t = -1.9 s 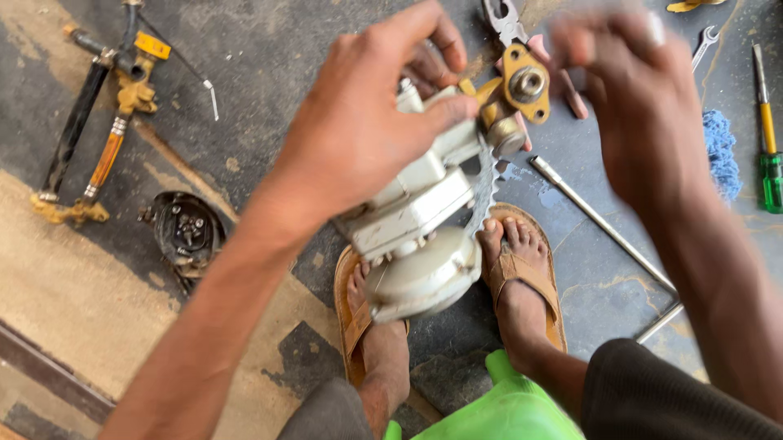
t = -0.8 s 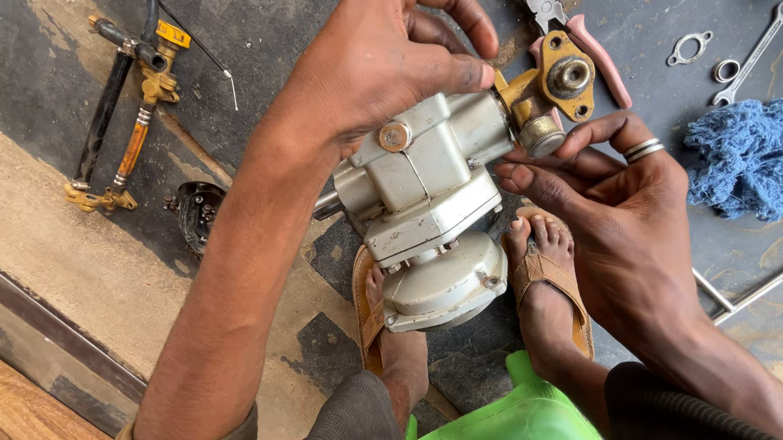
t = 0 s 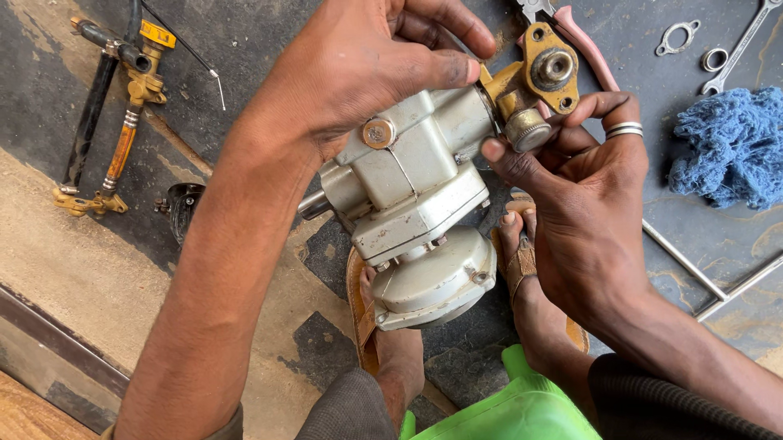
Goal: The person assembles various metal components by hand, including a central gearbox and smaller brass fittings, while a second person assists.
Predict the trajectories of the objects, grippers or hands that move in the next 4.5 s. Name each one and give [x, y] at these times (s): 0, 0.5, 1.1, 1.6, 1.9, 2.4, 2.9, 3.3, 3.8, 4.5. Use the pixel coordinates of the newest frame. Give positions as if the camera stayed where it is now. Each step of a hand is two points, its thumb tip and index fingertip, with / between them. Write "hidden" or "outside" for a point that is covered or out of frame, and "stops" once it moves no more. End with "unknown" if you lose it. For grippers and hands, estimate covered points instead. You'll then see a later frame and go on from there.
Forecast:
silver gearbox: [410, 196] [413, 197] [413, 193] [413, 194] [414, 198] [431, 211] [439, 208] [416, 191] [407, 183] [407, 183]
brass fitting with protruding steel valve: [535, 83] [537, 82] [538, 79] [536, 79] [541, 83] [535, 113] [537, 83] [524, 84] stops
left hand: [468, 81]/[480, 44] [479, 75]/[478, 36] [474, 78]/[473, 52] [484, 65]/[474, 34] [368, 56]/[369, 57] [392, 129]/[394, 134] [392, 129]/[393, 133] [374, 103]/[386, 101] [312, 97]/[321, 82] [278, 98]/[309, 93]
right hand: [496, 146]/[567, 114] [508, 153]/[561, 128] [506, 144]/[549, 121] [538, 146]/[569, 100] [539, 179]/[551, 128] [441, 50]/outside [436, 58]/[413, 14] outside [699, 57]/[708, 42] outside

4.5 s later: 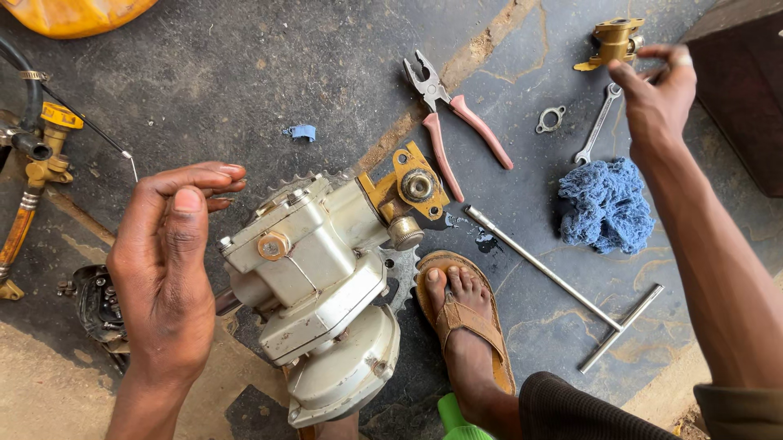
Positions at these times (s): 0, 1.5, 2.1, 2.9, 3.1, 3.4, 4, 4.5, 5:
brass flanged cylinder fitting: [617, 43] [490, 210] [498, 306] [492, 305] [492, 306] [495, 308] [494, 309] [498, 315] [508, 320]
steel seal ring: hidden [548, 152] [541, 125] [524, 350] [522, 360] [530, 364] [526, 369] [527, 377] [536, 383]
left hand: [188, 196]/[225, 182] [554, 357]/[548, 264] outside/[551, 373] outside/[529, 363] outside/[519, 367] outside/[524, 377] outside/[526, 379] outside/[520, 368] outside/[524, 375]
right hand: [606, 56]/[636, 45] [636, 123]/[612, 130] [536, 135]/[553, 106] [569, 385]/[538, 316] [563, 399]/[526, 319] [574, 404]/[521, 335] [564, 414]/[526, 346] [556, 417]/[531, 356] [573, 424]/[525, 361]

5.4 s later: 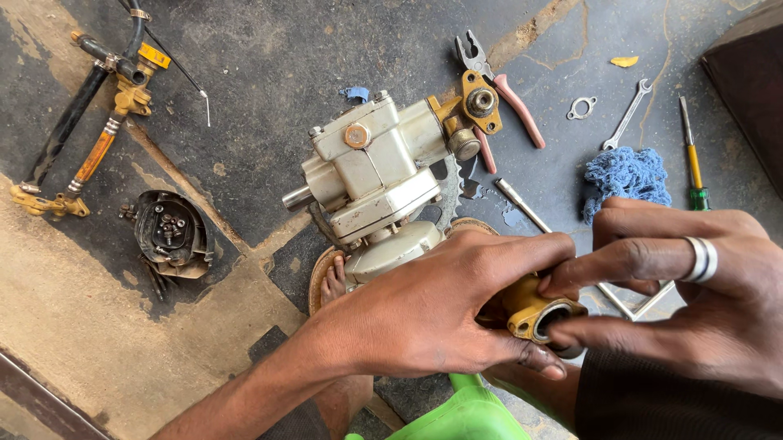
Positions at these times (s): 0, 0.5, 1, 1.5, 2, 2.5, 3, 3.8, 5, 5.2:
brass flanged cylinder fitting: [529, 307] [523, 292] [513, 271] [511, 275] [509, 265] [511, 268] [505, 257] [505, 245] [525, 246] [526, 248]
steel seal ring: [553, 321] [543, 300] [530, 281] [534, 287] [526, 278] [527, 283] [524, 271] [523, 250] hidden hidden
threaded steel ring: hidden [640, 244] [655, 213] [646, 207] [619, 208] [611, 209] [611, 208] [612, 226] [574, 254] [575, 257]
left hand: [557, 373]/[550, 285] [568, 355]/[556, 281] [539, 286]/[531, 281] [547, 292]/[533, 290] [528, 288]/[533, 268] [529, 292]/[531, 270] [530, 276]/[525, 269] [527, 277]/[526, 235] [541, 294]/[557, 232] [543, 295]/[559, 239]
right hand: [577, 343]/[553, 283] [568, 311]/[586, 265] [612, 261]/[622, 210] [604, 254]/[611, 197] [623, 252]/[615, 189] [616, 256]/[611, 191] [615, 252]/[610, 192] [621, 262]/[626, 196] [581, 286]/[573, 227] [583, 296]/[578, 238]

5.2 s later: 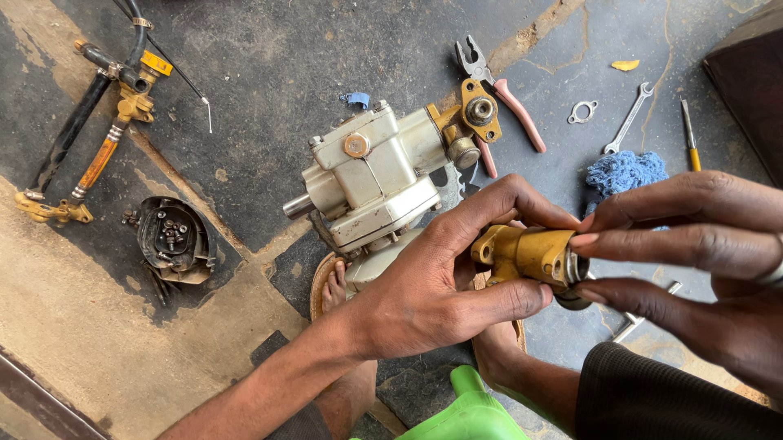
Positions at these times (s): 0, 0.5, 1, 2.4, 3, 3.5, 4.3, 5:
brass flanged cylinder fitting: [526, 255] [504, 259] [454, 217] [448, 208] [441, 212] [368, 190] [292, 227] [324, 217]
threaded steel ring: [576, 264] [551, 268] [488, 199] [472, 186] [473, 194] hidden hidden hidden
flat oval metal gasket: [582, 111] [582, 111] [582, 111] [495, 169] [466, 195] hidden hidden hidden
left hand: [543, 303]/[559, 246] [546, 308]/[561, 238] [483, 216]/[493, 185] [437, 156]/[445, 150] [444, 176]/[451, 151] [396, 196]/[390, 138] [303, 208]/[302, 182] [318, 184]/[332, 175]
right hand: [584, 303]/[578, 245] [559, 298]/[562, 260] [647, 56]/[650, 61] [515, 188]/[526, 163] [480, 230]/[487, 187] [583, 150]/[586, 118] [518, 144]/[524, 131] [483, 202]/[483, 159]

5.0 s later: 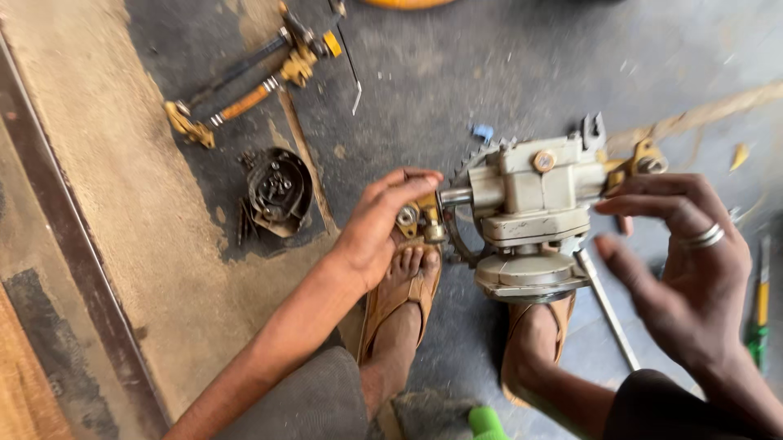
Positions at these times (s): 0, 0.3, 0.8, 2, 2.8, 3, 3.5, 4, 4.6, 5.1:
brass flanged cylinder fitting: [421, 218] [422, 219] [428, 218] [434, 210] [435, 205] [432, 207] [429, 210] [431, 208] [426, 211] [420, 216]
left hand: [431, 187]/[441, 184] [432, 192]/[440, 190] [442, 191]/[448, 188] [458, 179]/[449, 180] [447, 171]/[438, 184] [441, 168]/[429, 184] [437, 172]/[423, 192] [432, 167]/[421, 190] [432, 172]/[423, 196] [449, 207]/[447, 198]
right hand: [595, 251]/[609, 215] [530, 350]/[518, 252] [529, 315]/[518, 267] [528, 302]/[518, 273] [520, 306]/[507, 277] [514, 313]/[503, 281] [515, 319]/[500, 285] [509, 313]/[504, 285] [503, 329]/[491, 289] [520, 330]/[498, 294]

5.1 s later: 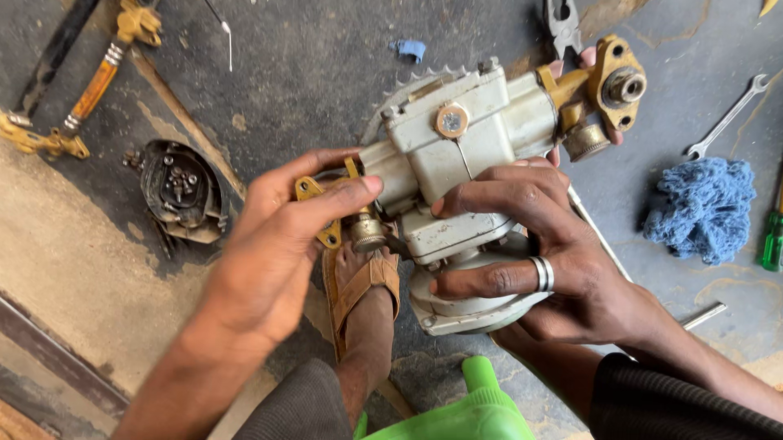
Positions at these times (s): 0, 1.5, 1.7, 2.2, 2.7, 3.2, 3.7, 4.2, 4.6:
silver gearbox: [462, 193] [480, 186] [480, 186] [483, 184] [487, 182] [483, 182] [488, 178] [501, 168] [479, 180]
brass fitting with protruding steel valve: [602, 94] [610, 87] [611, 87] [611, 85] [614, 84] [611, 85] [615, 81] [634, 77] [612, 77]
brass flanged cylinder fitting: [339, 205] [347, 204] [347, 203] [351, 202] [353, 199] [353, 202] [353, 202] [372, 177] [359, 197]
left hand: [368, 189]/[374, 166] [377, 201]/[369, 159] [379, 199]/[369, 155] [386, 201]/[377, 153] [389, 200]/[380, 155] [193, 129]/[250, 80] [175, 119]/[253, 61] [262, 96]/[270, 28] [56, 97]/outside
right hand: [484, 311]/[444, 290] [488, 304]/[458, 279] [490, 303]/[460, 279] [493, 298]/[462, 280] [502, 295]/[467, 278] [501, 287]/[466, 279] [515, 278]/[474, 271] [527, 273]/[485, 261] [497, 279]/[467, 268]

